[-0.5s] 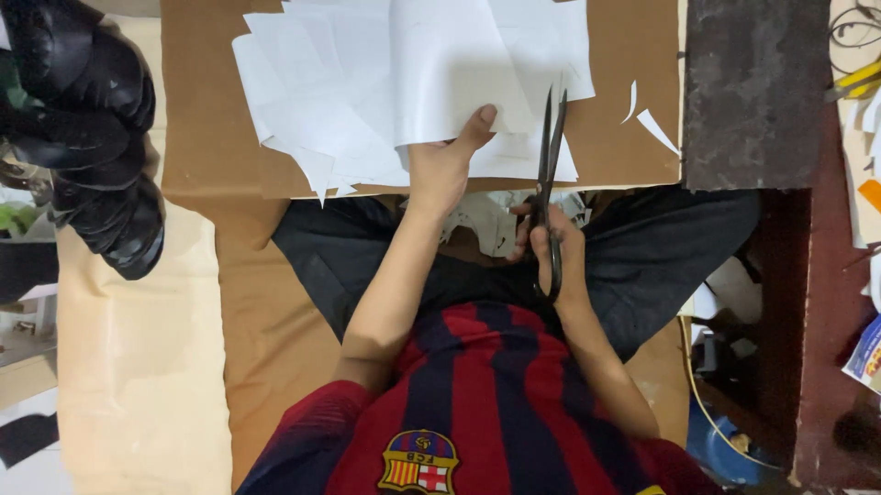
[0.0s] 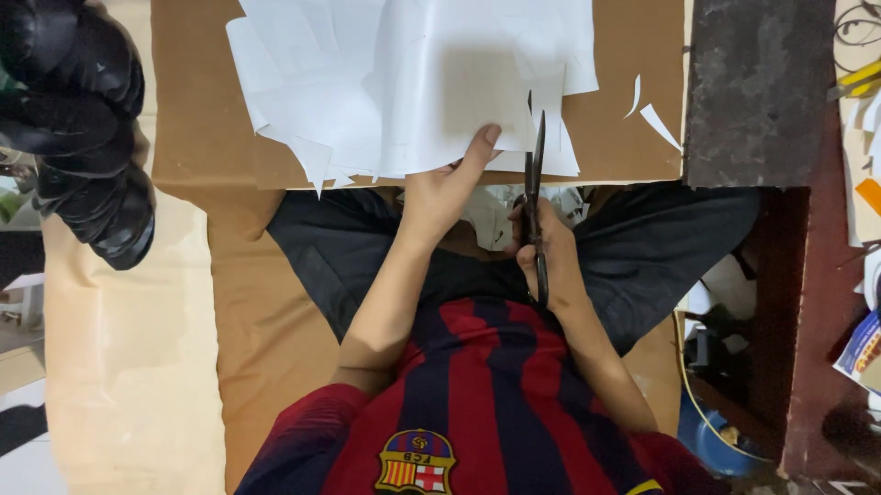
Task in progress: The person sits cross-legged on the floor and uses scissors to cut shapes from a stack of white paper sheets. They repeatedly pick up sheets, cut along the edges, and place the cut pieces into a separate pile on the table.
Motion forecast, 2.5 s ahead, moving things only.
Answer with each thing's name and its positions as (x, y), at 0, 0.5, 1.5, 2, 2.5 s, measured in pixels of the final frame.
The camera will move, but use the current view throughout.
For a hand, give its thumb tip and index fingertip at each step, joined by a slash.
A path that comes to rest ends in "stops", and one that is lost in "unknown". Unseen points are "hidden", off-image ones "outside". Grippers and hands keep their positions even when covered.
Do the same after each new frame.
large black scissors: (534, 203) (540, 201) (536, 196) (547, 165) (540, 180)
white paper sheet: (465, 91) (481, 87) (471, 84) (498, 119) (480, 112)
left hand: (498, 132)/(482, 104) (512, 130)/(501, 108) (491, 131)/(473, 84) (524, 167)/(497, 114) (490, 144)/(469, 93)
right hand: (519, 251)/(509, 218) (530, 252)/(527, 199) (520, 237)/(517, 243) (545, 202)/(524, 170) (528, 217)/(530, 233)

